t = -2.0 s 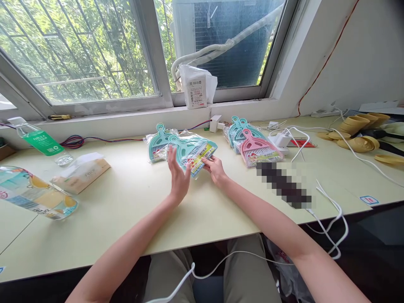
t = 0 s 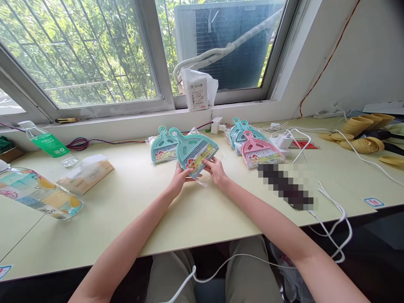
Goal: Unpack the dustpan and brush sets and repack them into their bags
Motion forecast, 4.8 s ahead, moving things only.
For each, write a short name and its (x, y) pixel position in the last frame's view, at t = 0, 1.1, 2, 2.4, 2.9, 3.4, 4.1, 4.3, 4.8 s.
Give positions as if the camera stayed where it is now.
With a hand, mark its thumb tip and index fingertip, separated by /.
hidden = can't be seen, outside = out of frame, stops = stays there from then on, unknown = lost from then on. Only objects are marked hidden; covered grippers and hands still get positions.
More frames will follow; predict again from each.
bagged teal dustpan and brush set: (195, 153) (189, 157) (194, 154) (171, 152) (167, 149) stops
pink dustpan: (259, 150) (259, 150) (259, 150) (259, 150) (259, 150) (259, 150) (257, 142) (236, 137) (191, 153)
pink hand brush with white bristles: (259, 151) (259, 151) (259, 151) (259, 151) (259, 151) (259, 151) (259, 143) (238, 138) (193, 154)
colorful paper label card: (264, 159) (264, 159) (264, 159) (264, 159) (264, 159) (264, 159) (266, 152) (248, 143) (205, 154)
clear plastic bag: (261, 152) (261, 152) (261, 152) (261, 152) (261, 152) (261, 152) (259, 144) (238, 138) (192, 153)
left hand: (194, 169)/(188, 159) (184, 169)/(184, 165) (186, 165)/(184, 160) (166, 160)/(163, 159) (159, 155)/(148, 152) (165, 155)/(159, 145) (187, 164)/(182, 169) (195, 158)/(195, 153) (182, 159)/(178, 151)
right hand: (201, 158)/(204, 156) (208, 155)/(208, 156) (209, 155)/(210, 146) (201, 161)/(202, 151) (203, 164)/(200, 155) (241, 148)/(246, 141) (240, 146)/(240, 144) (221, 149)/(220, 148) (192, 168)/(195, 164)

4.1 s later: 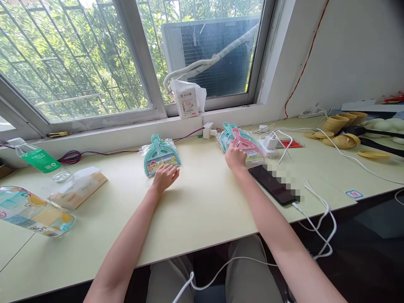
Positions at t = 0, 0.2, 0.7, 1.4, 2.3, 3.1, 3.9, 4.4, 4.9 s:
pink dustpan: (245, 146) (224, 142) (182, 160) (182, 161) (189, 159) (183, 163) (188, 175) (195, 178) (185, 175)
pink hand brush with white bristles: (246, 146) (226, 143) (184, 160) (183, 161) (190, 160) (186, 165) (188, 179) (196, 180) (224, 160)
colorful paper label card: (252, 155) (234, 148) (192, 161) (186, 166) (195, 167) (216, 177) stops
clear plastic bag: (247, 147) (226, 143) (183, 160) (182, 162) (120, 175) (120, 187) stops
left hand: (179, 171)/(175, 176) (186, 164)/(187, 160) (174, 167)/(171, 158) (169, 166)/(171, 160) (101, 178)/(96, 174) (177, 168)/(176, 161) (181, 168)/(185, 162) (184, 167)/(190, 162) (172, 167)/(177, 166)
right hand: (230, 150)/(230, 148) (212, 154)/(211, 153) (184, 174)/(188, 170) (198, 158)/(195, 159) (203, 157)/(202, 156) (192, 169)/(194, 164) (190, 167)/(192, 167) (199, 161)/(203, 171) (220, 148)/(222, 158)

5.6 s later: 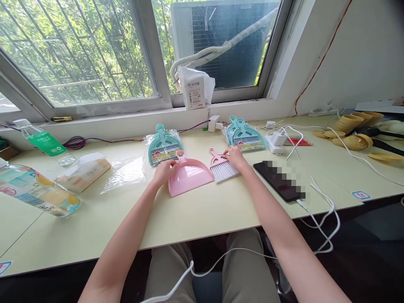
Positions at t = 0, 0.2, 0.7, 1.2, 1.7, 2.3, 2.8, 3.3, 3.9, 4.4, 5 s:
pink dustpan: (189, 175) (186, 171) (198, 175) (197, 178) (197, 178) (194, 167) (190, 162) (190, 161) (186, 153) (192, 151) (195, 154)
pink hand brush with white bristles: (222, 167) (223, 163) (200, 174) (197, 178) (196, 178) (194, 168) (189, 164) (190, 163) (187, 153) (193, 152) (197, 154)
colorful paper label card: (228, 165) (228, 165) (228, 165) (228, 165) (228, 165) (226, 165) (223, 168) (198, 167) (192, 155) (198, 155) (200, 156)
left hand: (180, 163)/(179, 166) (177, 159)/(177, 161) (192, 163)/(196, 160) (192, 164)/(191, 164) (193, 164)/(192, 163) (187, 166)/(188, 160) (184, 162)/(183, 156) (187, 161)/(187, 152) (186, 161)/(179, 148) (169, 151)/(156, 141) (144, 169)/(139, 169)
right hand: (223, 156)/(223, 156) (222, 149)/(224, 149) (200, 155)/(203, 156) (196, 163)/(197, 166) (195, 164)/(196, 165) (224, 156)/(222, 151) (219, 162)/(221, 160) (198, 159)/(201, 151) (204, 151)/(212, 143) (200, 155)/(202, 153) (202, 157)/(204, 154)

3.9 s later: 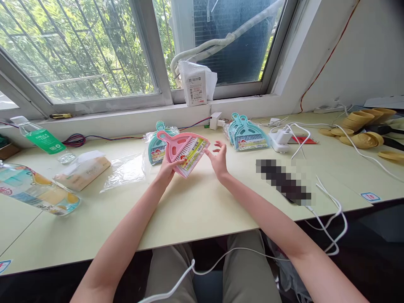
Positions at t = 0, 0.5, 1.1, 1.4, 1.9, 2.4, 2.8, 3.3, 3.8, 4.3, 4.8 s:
pink dustpan: (186, 151) (193, 150) (196, 152) (197, 150) (185, 155) (185, 163) (188, 160) (193, 147) stops
pink hand brush with white bristles: (187, 151) (194, 151) (197, 152) (198, 150) (187, 155) (186, 162) (189, 159) (194, 148) stops
colorful paper label card: (192, 156) (200, 154) (202, 155) (203, 152) (194, 156) (193, 163) (194, 160) (199, 153) (202, 152) (200, 156) (198, 154)
clear plastic bag: (124, 172) (124, 172) (122, 169) (111, 161) (121, 137) (146, 161) (169, 154) (191, 142) stops
left hand: (186, 160)/(179, 146) (168, 150)/(156, 139) (144, 167)/(139, 168) (127, 154)/(128, 150) (131, 145)/(131, 138) (162, 153)/(162, 148) (174, 153)/(167, 141) (178, 151)/(183, 147) (189, 156)/(192, 151) (191, 160)/(189, 151) (189, 160)/(188, 150)
right hand: (205, 149)/(214, 142) (201, 154)/(203, 151) (203, 155)/(205, 152) (204, 153)/(206, 150) (198, 157)/(197, 152) (195, 163)/(195, 158) (194, 162)/(196, 159) (200, 154)/(202, 153) (202, 154)/(204, 151) (199, 158)/(203, 152) (207, 148)/(207, 143)

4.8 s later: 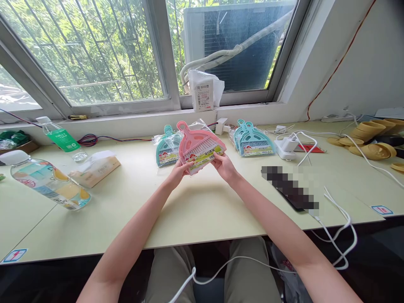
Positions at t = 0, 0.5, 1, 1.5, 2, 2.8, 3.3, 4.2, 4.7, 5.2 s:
pink dustpan: (199, 148) (204, 150) (199, 153) (207, 148) (195, 152) (193, 154) (193, 154) (199, 156) (199, 155) (209, 148)
pink hand brush with white bristles: (201, 149) (205, 151) (200, 154) (207, 149) (195, 152) (192, 154) (191, 153) (199, 155) (199, 155) (207, 149)
colorful paper label card: (205, 157) (208, 158) (204, 160) (210, 154) (197, 156) (194, 157) (193, 157) (202, 158) (203, 160) (209, 154)
clear plastic bag: (199, 146) (205, 149) (199, 151) (206, 148) (195, 152) (192, 154) (191, 153) (198, 155) (199, 154) (208, 148)
left hand: (196, 163)/(195, 153) (198, 161)/(199, 152) (197, 162)/(195, 153) (196, 158)/(202, 155) (186, 161)/(185, 154) (182, 161)/(181, 154) (180, 161)/(180, 154) (193, 166)/(193, 163) (194, 175)/(196, 163) (196, 167)/(197, 155)
right hand: (213, 152)/(213, 148) (214, 151)/(216, 149) (207, 157)/(208, 152) (212, 154)/(215, 150) (202, 166)/(200, 160) (213, 161)/(209, 161) (209, 162)/(207, 161) (216, 152)/(214, 155) (214, 152)/(214, 153) (218, 151)/(220, 147)

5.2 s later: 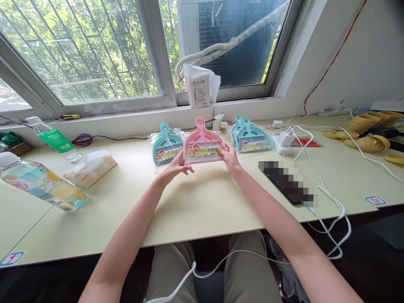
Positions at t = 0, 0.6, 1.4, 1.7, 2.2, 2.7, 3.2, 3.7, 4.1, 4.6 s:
pink dustpan: (203, 145) (191, 149) (187, 142) (194, 139) (194, 139) (194, 139) (194, 139) (194, 139) hidden hidden
pink hand brush with white bristles: (203, 146) (193, 150) (195, 143) (198, 142) (198, 142) hidden hidden hidden hidden hidden
colorful paper label card: (205, 151) (195, 156) (196, 147) (199, 146) (199, 146) hidden hidden hidden hidden hidden
clear plastic bag: (203, 145) (193, 149) (195, 143) (208, 139) (208, 139) (208, 139) (208, 139) (208, 139) hidden hidden
teal dustpan and brush set: (251, 136) (251, 136) (251, 136) (251, 136) (248, 133) (186, 144) (184, 147) (189, 154) (195, 148) (192, 149)
clear plastic bag: (252, 138) (252, 138) (252, 138) (252, 138) (249, 134) (186, 144) (185, 149) (183, 154) (126, 151) (131, 165)
left hand: (193, 164)/(193, 153) (184, 156)/(183, 157) (186, 164)/(189, 165) (186, 164)/(190, 166) (188, 164)/(191, 166) (182, 155)/(182, 152) (175, 153)/(177, 151) unknown
right hand: (214, 147)/(217, 144) (205, 156)/(208, 147) (207, 143)/(208, 139) (216, 136)/(218, 131) (235, 137)/(234, 140) (181, 167)/(184, 168) (199, 150)/(200, 153) (197, 154)/(202, 149) (205, 149)/(208, 145) (205, 148)/(206, 144)

